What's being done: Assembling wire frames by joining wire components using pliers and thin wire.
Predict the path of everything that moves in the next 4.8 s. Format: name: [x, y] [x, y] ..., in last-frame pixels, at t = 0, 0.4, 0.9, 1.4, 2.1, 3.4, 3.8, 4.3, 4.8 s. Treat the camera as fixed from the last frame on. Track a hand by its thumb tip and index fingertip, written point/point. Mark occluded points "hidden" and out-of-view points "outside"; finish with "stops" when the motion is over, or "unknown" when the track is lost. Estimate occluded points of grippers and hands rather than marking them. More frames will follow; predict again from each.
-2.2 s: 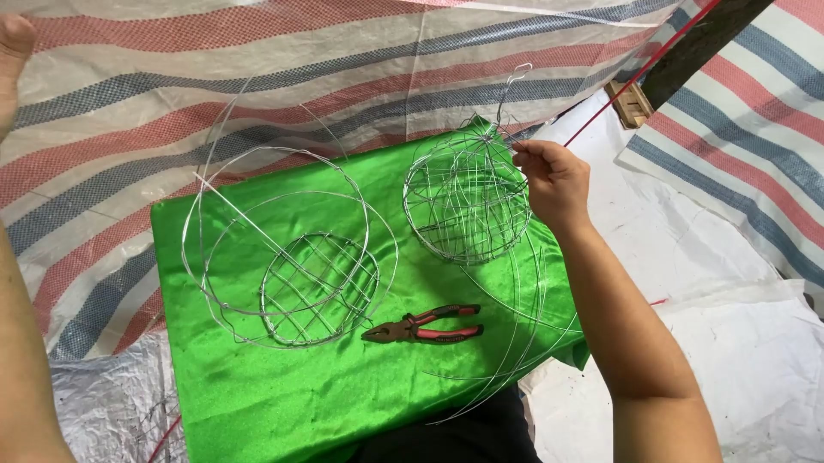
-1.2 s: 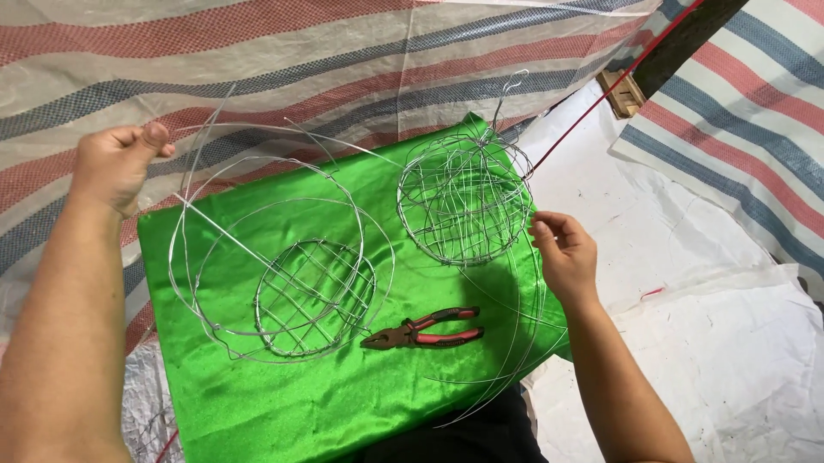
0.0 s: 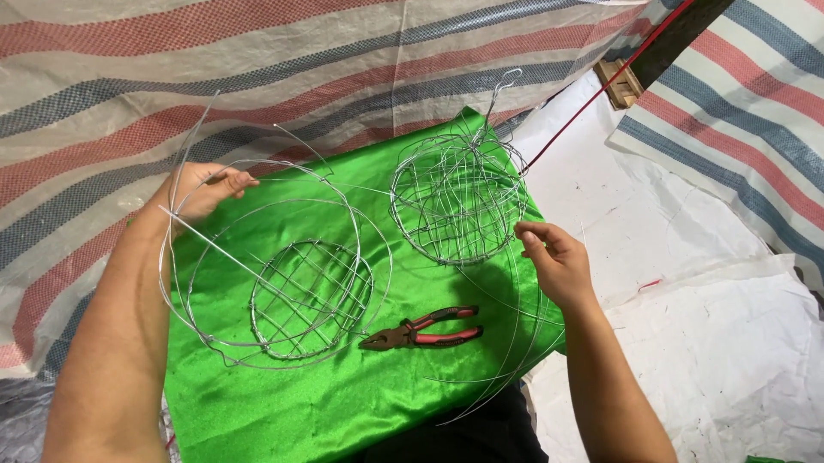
finished wire cage with hook: [458, 195] [458, 195] [458, 195] [458, 195] [454, 190] [466, 182] [470, 183] [466, 195] [466, 195]
long thin wire strand: [380, 192] [386, 200] [382, 201] [385, 202] [381, 197] [391, 181] [392, 177] [367, 185] [367, 185]
left hand: [250, 178]/[247, 190] [249, 186]/[253, 183] [247, 194]/[246, 196] [265, 202]/[264, 198] [274, 194]/[279, 196] [283, 183]/[286, 179] [300, 183]/[302, 181] [168, 199]/[201, 191] [204, 316]/[205, 262]
right hand: [526, 237]/[519, 226] [534, 248]/[527, 238] [531, 257]/[524, 249] [442, 226]/[442, 207] [464, 182]/[464, 185] [496, 174]/[490, 165] [489, 171]/[487, 167] [472, 175]/[480, 174] [453, 293]/[456, 257]

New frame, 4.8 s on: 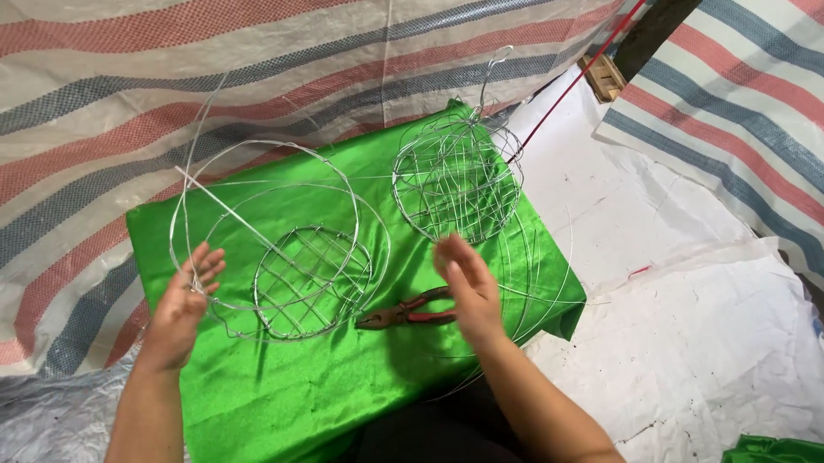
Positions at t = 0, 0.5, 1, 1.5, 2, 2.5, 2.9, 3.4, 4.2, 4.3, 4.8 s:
unfinished wire frame with hoops: [281, 238] [285, 244] [293, 257] [210, 255] [285, 306] [276, 304] [257, 294] [261, 286] [267, 290] stops
bundle of cut wires: [528, 306] [528, 306] [528, 306] [528, 306] [528, 306] [528, 306] [528, 306] [528, 306] [507, 332] [508, 330] [506, 323]
left hand: [208, 294]/[207, 243] [242, 306]/[239, 281] [223, 327]/[222, 312] [135, 321]/[120, 306] [205, 376]/[202, 364] [224, 394]/[214, 384] [216, 398]/[207, 390] [242, 388]/[229, 365] [435, 415]/[433, 395] [475, 388]/[471, 353] [480, 346]/[491, 320]
right hand: [449, 268]/[451, 234] [494, 347]/[499, 344] [478, 342]/[479, 328] [451, 344]/[445, 325] [452, 303]/[442, 293] [466, 294]/[463, 282] [561, 303]/[567, 306] [519, 329]/[527, 350] [502, 329]/[501, 350] [508, 328]/[505, 347] [500, 329]/[506, 353]

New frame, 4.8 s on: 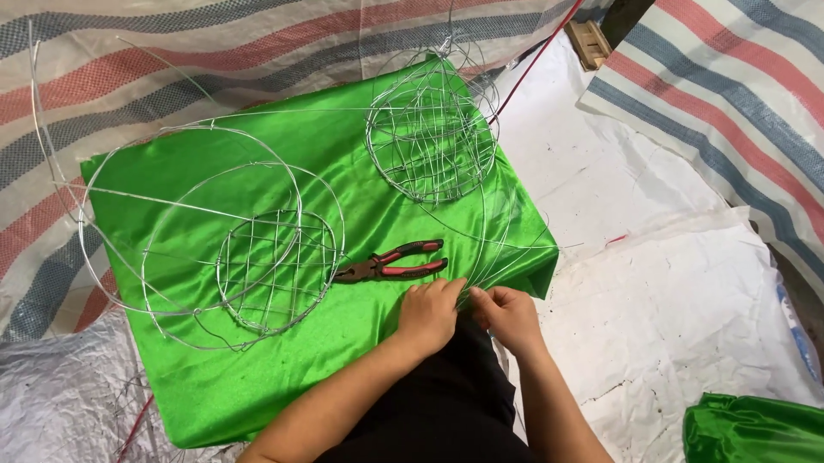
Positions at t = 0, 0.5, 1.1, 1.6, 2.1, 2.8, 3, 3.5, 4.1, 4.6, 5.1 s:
unfinished wire frame with hoops: [216, 231] [216, 231] [216, 231] [216, 231] [216, 231] [216, 231] [216, 231] [216, 231] [249, 221] [240, 226] [226, 233]
bundle of cut wires: [476, 280] [492, 276] [564, 305] [479, 286] [471, 283] [465, 276] stops
single cut wire: hidden hidden hidden hidden [552, 240] [604, 231] [525, 193] [345, 243] [342, 162] [345, 128] [324, 139]
left hand: [451, 305]/[462, 280] [468, 310]/[464, 306] [428, 373]/[441, 360] [373, 323]/[386, 325] [370, 322]/[384, 322] [403, 340]/[399, 317] [420, 364]/[435, 352] [309, 341]/[301, 322] [322, 311]/[320, 299] [315, 310]/[311, 305] [317, 335]/[310, 321]
right hand: [471, 289]/[477, 312] [503, 266]/[494, 259] [585, 276]/[571, 262] [510, 253]/[495, 256] [527, 250]/[513, 262] [565, 271]/[543, 277] [454, 329]/[441, 342] [361, 327]/[346, 338] [349, 291]/[332, 289] [342, 289]/[328, 289] [334, 304]/[319, 307]

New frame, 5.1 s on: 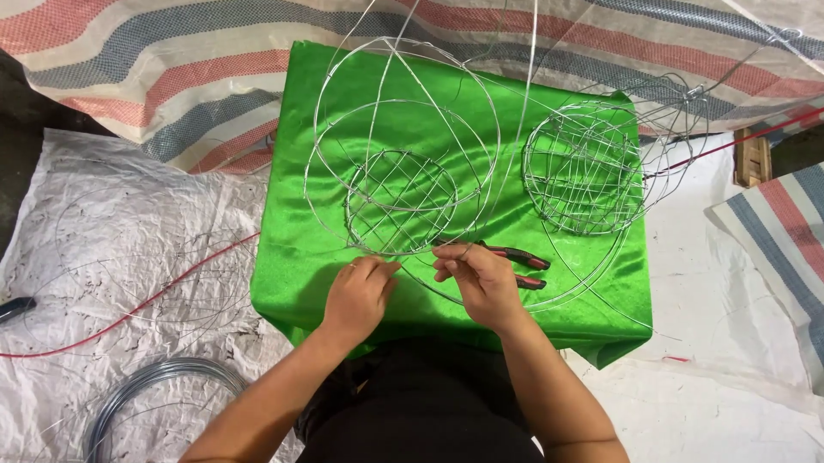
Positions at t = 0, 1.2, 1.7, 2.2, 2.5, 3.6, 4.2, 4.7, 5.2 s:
unfinished wire frame with hoops: [402, 148] [401, 117] stops
single cut wire: [523, 116] [454, 97] [433, 93] [437, 93] [431, 92] [425, 103] [416, 105] [416, 108] [430, 98]
left hand: [399, 277]/[399, 262] [396, 227]/[403, 234] [416, 237]/[404, 242] [419, 237]/[406, 244] [420, 239]/[406, 247] [419, 222]/[409, 226] [414, 220]/[406, 227] [417, 221]/[409, 229] [426, 228]/[413, 234]
right hand: [448, 259]/[435, 253] [421, 196]/[403, 192] [415, 198]/[399, 194] [414, 190]/[422, 180] [411, 189]/[412, 182] [413, 242]/[414, 243] [408, 240]/[407, 236] [411, 240]/[410, 240] [418, 245]/[416, 244]

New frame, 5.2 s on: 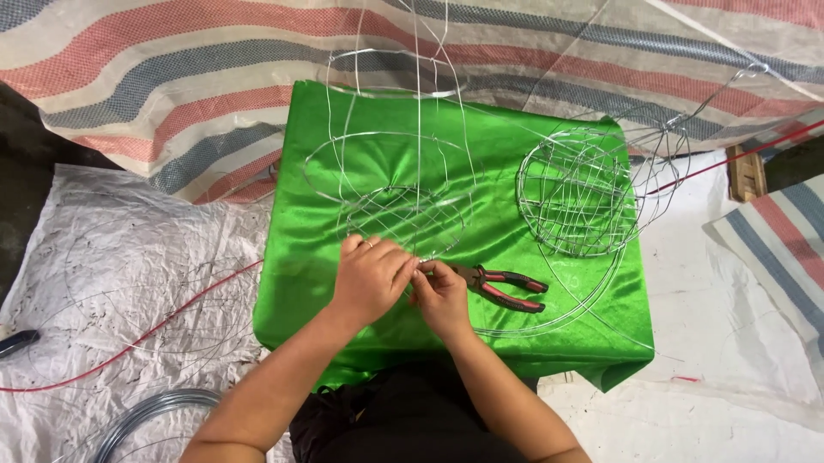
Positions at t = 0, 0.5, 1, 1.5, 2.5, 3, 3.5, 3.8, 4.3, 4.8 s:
unfinished wire frame with hoops: [393, 154] [390, 152] [373, 141] [370, 139] [375, 142] [374, 143] [375, 148] [373, 157] [382, 169] [369, 182]
red and black pliers: [492, 284] [492, 284] [492, 284] [492, 284] [481, 283] [482, 280] [459, 309] [442, 309] [464, 326] [480, 307]
single cut wire: [418, 135] [428, 132] [383, 125] [369, 121] [377, 124] [380, 126] [385, 134] [382, 141] [397, 153] [361, 209]
left hand: [419, 257]/[407, 263] [420, 262]/[409, 267] [397, 225]/[393, 232] [391, 223]/[383, 239] [396, 220]/[388, 234] [399, 227]/[391, 238] [404, 238]/[397, 245] [403, 249]/[395, 252] [425, 267]/[418, 268] [435, 256]/[433, 259]
right hand: [414, 273]/[412, 272] [417, 271]/[415, 276] [435, 261]/[436, 251] [400, 229]/[400, 216] [491, 300]/[499, 272] [490, 294]/[492, 284] [465, 326]/[460, 326] [453, 326]/[445, 328] [469, 336]/[461, 339] [463, 323]/[458, 298]

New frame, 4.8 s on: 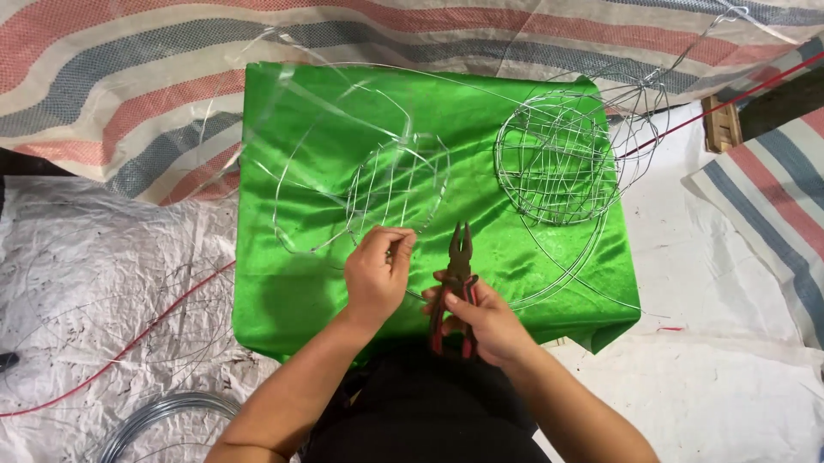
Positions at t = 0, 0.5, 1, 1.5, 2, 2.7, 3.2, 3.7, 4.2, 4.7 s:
unfinished wire frame with hoops: [335, 161] [293, 176] [295, 182] [292, 179] [291, 171] [277, 166] [267, 173] [265, 176] [272, 178] [279, 200]
red and black pliers: [457, 283] [448, 248] [449, 287] [427, 316] [421, 271] [409, 254] [404, 256] [405, 265] [407, 266] [429, 254]
single cut wire: [329, 191] [296, 255] [292, 279] [290, 277] [294, 264] [275, 237] [267, 245] [264, 243] [266, 254] [283, 288]
left hand: [412, 233]/[409, 237] [392, 248]/[394, 244] [403, 254]/[406, 253] [400, 257]/[396, 250] [393, 239]/[392, 239] [374, 223]/[385, 221] [367, 227]/[381, 233] [360, 234]/[373, 253] [356, 243]/[368, 267] [383, 254]/[395, 256]
right hand: [447, 298]/[440, 274] [414, 251]/[426, 235] [434, 303]/[429, 287] [429, 336]/[409, 330] [409, 299]/[410, 276] [401, 279]/[400, 259] [399, 280]/[396, 263] [408, 283]/[398, 279] [419, 283]/[406, 281] [410, 279]/[409, 253]

